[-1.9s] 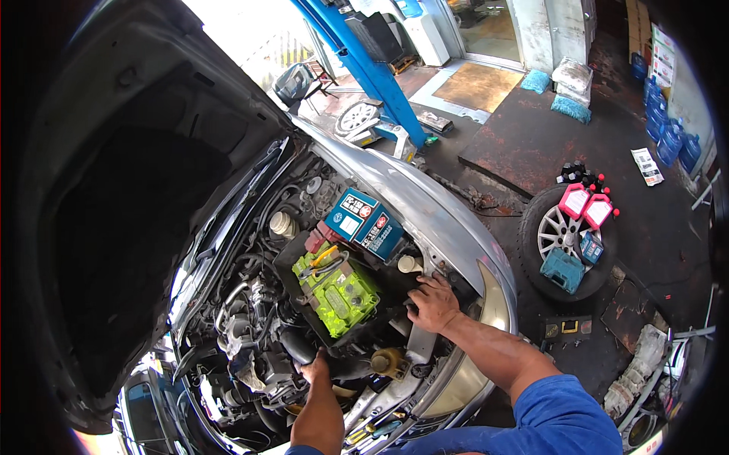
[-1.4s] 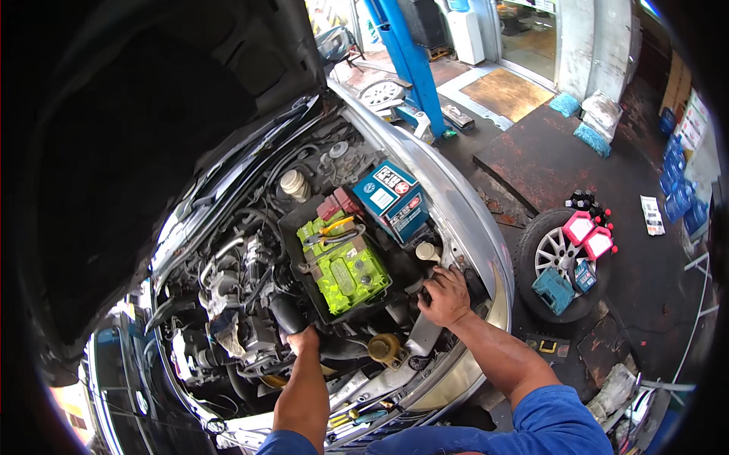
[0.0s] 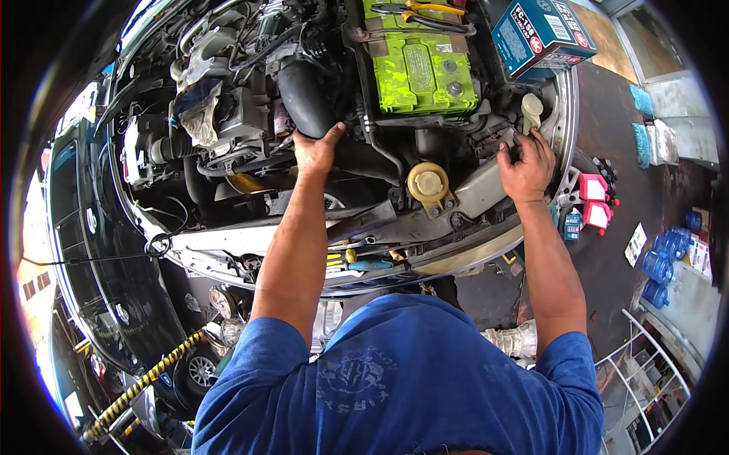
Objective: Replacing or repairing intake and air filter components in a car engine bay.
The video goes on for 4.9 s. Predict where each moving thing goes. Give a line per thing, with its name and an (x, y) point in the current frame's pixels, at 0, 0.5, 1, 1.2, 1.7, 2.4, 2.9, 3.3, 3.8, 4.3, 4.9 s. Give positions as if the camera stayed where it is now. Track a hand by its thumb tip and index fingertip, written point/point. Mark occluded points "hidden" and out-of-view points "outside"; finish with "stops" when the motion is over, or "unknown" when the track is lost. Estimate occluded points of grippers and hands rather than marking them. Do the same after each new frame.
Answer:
black rubber intake hose: (327, 142) (336, 140) (339, 138) (336, 134) (324, 134) (327, 134) (341, 124) (340, 121) (338, 124) (333, 131) (320, 135)
left hand: (341, 125)/(307, 124) (348, 123)/(309, 119) (352, 121)/(311, 125) (337, 106)/(307, 114) (309, 72)/(283, 80) (312, 74)/(287, 78) (323, 70)/(294, 89) (323, 72)/(297, 87) (317, 77)/(292, 84) (296, 65)/(284, 79) (355, 195)/(375, 186)
right hand: (504, 144)/(516, 135) (511, 144)/(523, 133) (514, 142)/(525, 132) (510, 143)/(522, 133) (508, 147)/(517, 136) (515, 154)/(524, 140) (535, 155)/(540, 142) (546, 158)/(551, 143) (538, 161)/(545, 145) (521, 145)/(531, 134) (513, 145)/(524, 133)

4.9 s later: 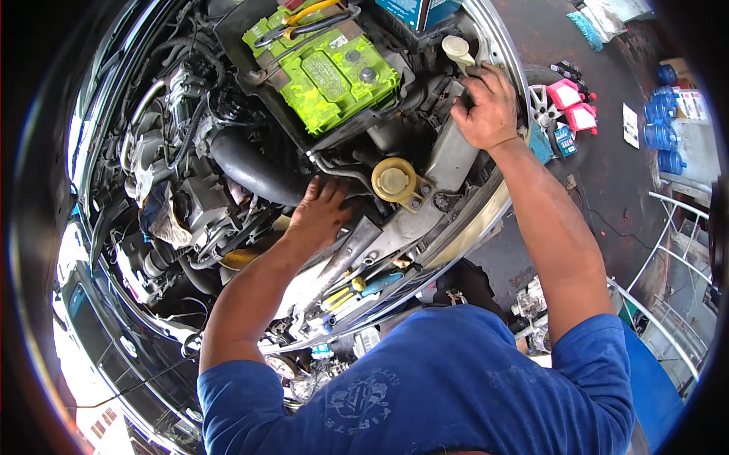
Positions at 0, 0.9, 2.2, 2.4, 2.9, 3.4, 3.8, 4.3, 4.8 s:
left hand: (340, 223)/(354, 205) (347, 215)/(362, 197) (347, 193)/(351, 173) (349, 191)/(351, 167) (330, 197)/(327, 182) (327, 190)/(324, 169) (305, 209)/(304, 172) (297, 159)/(240, 143) (292, 162)/(231, 151)
right hand: (460, 98)/(464, 79) (459, 99)/(463, 79) (460, 99)/(463, 79) (461, 99)/(464, 81) (461, 98)/(464, 79) (460, 97)/(464, 79) (462, 99)/(466, 80) (463, 99)/(467, 79) (275, 159)/(278, 144)

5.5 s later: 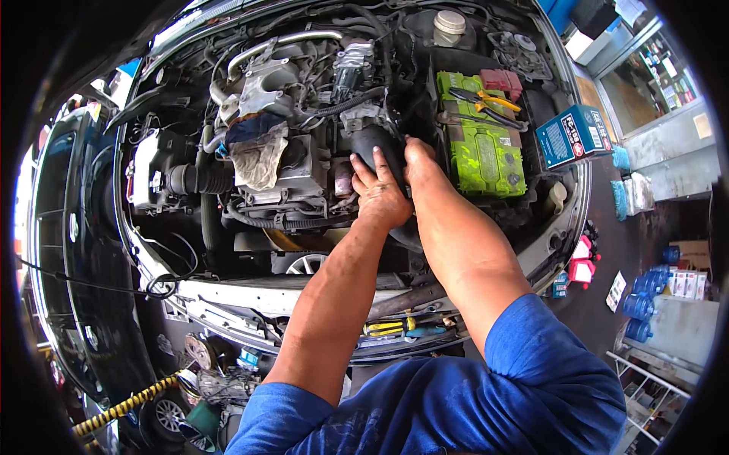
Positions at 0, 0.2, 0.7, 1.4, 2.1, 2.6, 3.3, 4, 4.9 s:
metal hose clamp: hidden hidden hidden hidden hidden hidden (391, 211) (392, 202) (380, 163)
left hand: (412, 196)/(364, 151) (406, 198)/(360, 156) (408, 200)/(359, 156) (419, 200)/(370, 155) (420, 201)/(371, 156) (414, 207)/(370, 153) (403, 199)/(361, 146) (382, 191)/(361, 187) (360, 166)/(361, 171)
right hand: (405, 134)/(401, 145) (401, 140)/(391, 149) (393, 129)/(392, 139) (391, 103)/(389, 108) (360, 79)/(368, 71) (353, 96)/(363, 79) (387, 219)/(393, 196) (396, 199)/(389, 183) (397, 165)/(403, 156)

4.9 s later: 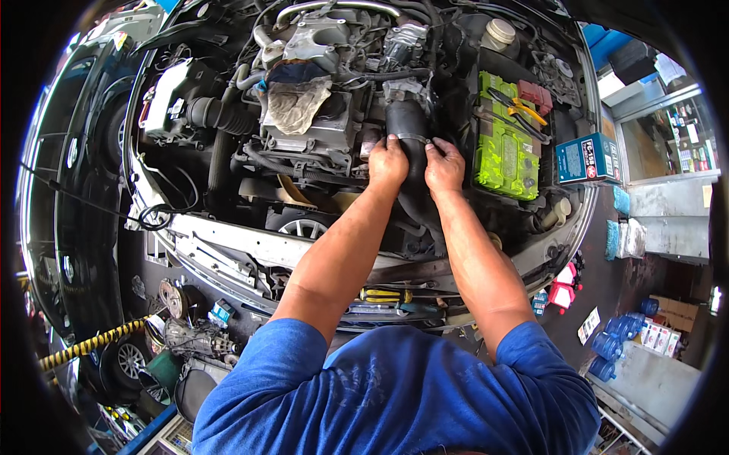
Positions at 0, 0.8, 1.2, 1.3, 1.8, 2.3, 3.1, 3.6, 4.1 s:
black rubber intake hose: (413, 176) (416, 175) (412, 177) (412, 178) (412, 180) (404, 177) (395, 180) (405, 174) (397, 168)
metal hose clamp: (410, 138) (413, 121) (406, 114) (407, 112) (409, 116) (400, 108) (389, 107) (398, 93) (386, 89)
left hand: (392, 134)/(388, 141) (389, 115)/(389, 138) (395, 116)/(378, 134) (395, 114)/(381, 131) (389, 118)/(385, 130) (382, 110)/(386, 127) (374, 106)/(387, 116) (387, 99)/(388, 103) (376, 91)/(383, 101)
right hand: (426, 143)/(432, 138) (422, 120)/(422, 120) (417, 122)/(423, 117) (415, 123)/(422, 115) (415, 126)/(421, 123) (411, 122)/(416, 111) (398, 124)/(411, 107) (402, 116)/(417, 102) (461, 266)/(471, 247)

